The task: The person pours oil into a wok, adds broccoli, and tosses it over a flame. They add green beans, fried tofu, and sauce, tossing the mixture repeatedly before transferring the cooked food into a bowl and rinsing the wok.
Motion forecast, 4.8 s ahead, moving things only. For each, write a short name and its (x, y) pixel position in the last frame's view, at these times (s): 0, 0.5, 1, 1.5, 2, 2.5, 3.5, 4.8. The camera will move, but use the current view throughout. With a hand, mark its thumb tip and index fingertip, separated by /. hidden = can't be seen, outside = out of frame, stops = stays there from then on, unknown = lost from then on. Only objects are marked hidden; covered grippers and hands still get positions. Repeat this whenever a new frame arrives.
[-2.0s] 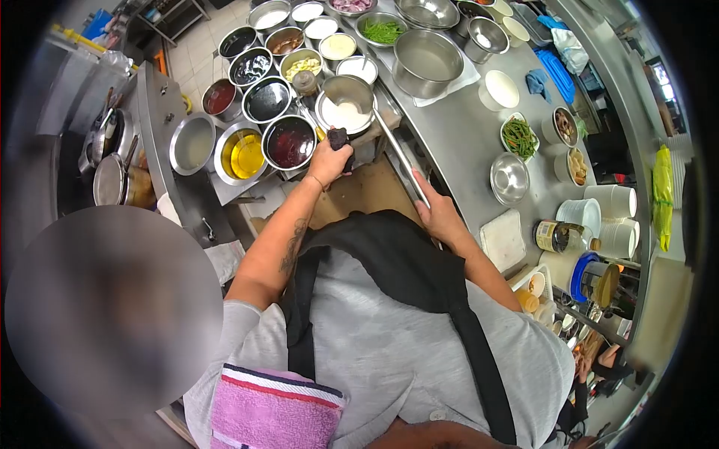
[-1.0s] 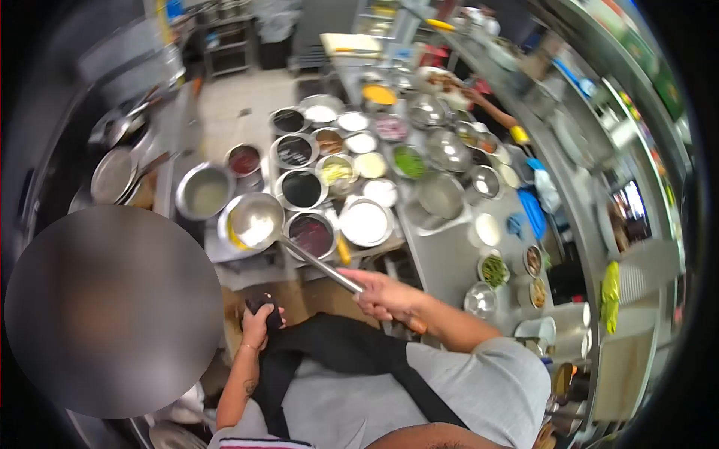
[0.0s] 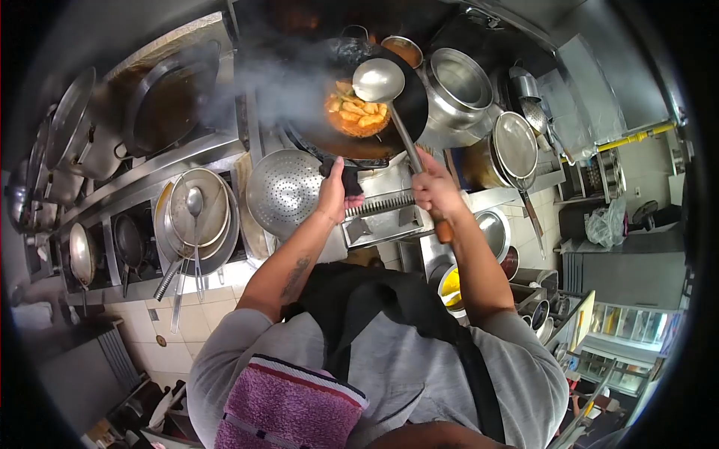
long steel ladle with wooden handle: (401, 130) (426, 182) (430, 171) (431, 169) (427, 165) (421, 150) (425, 156) (424, 156)
small dark cloth: (346, 177) (372, 190) (368, 216) (364, 188) (361, 176) (364, 189) (347, 218) (346, 219)
large black wok: (355, 103) (389, 140) (417, 160) (410, 149) (403, 138) (397, 135) (403, 155) (401, 157)
orange stir-fried food: (355, 111) (372, 114) (381, 102) (377, 105) (372, 118) (368, 112) (377, 87) (382, 86)
left hand: (341, 159)/(356, 178) (367, 168)/(371, 170) (368, 201)/(371, 201) (362, 182)/(365, 182) (361, 171)/(364, 177) (360, 180)/(362, 181) (359, 206)/(362, 205) (358, 210)/(360, 209)
right hand: (421, 177)/(416, 150) (471, 234)/(460, 200) (474, 217)/(462, 187) (470, 213)/(459, 182) (465, 210)/(455, 180) (455, 207)/(447, 178) (460, 208)/(453, 177) (456, 214)/(451, 182)

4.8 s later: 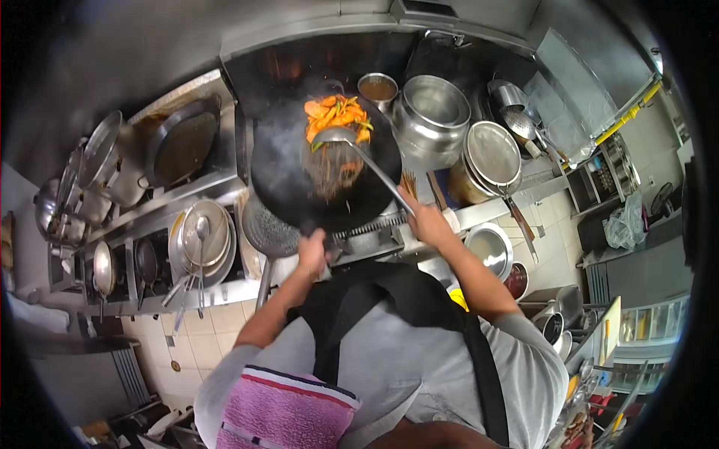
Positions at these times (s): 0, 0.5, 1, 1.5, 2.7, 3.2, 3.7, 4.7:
long steel ladle with wooden handle: (375, 169) (394, 149) (402, 144) (410, 170) (410, 188) (350, 181) (413, 320) outside
small dark cloth: (313, 232) (320, 209) (316, 216) (327, 223) (306, 199) (298, 210) (317, 286) outside
large black wok: (326, 164) (327, 155) (326, 154) (326, 160) (320, 157) (311, 157) (391, 223) outside
orange stir-fried food: (337, 117) (336, 144) (334, 145) (328, 130) (366, 168) (323, 150) (410, 258) outside
left hand: (323, 224)/(326, 224) (317, 201)/(320, 202) (316, 201)/(324, 201) (334, 218)/(327, 213) (315, 200)/(320, 211) (308, 211)/(308, 216) (323, 284)/(326, 281) outside
right hand: (416, 221)/(406, 190) (417, 222)/(419, 193) (428, 218)/(429, 186) (439, 190)/(428, 176) (443, 198)/(431, 189) (369, 202)/(366, 189) (406, 365)/(413, 331) outside

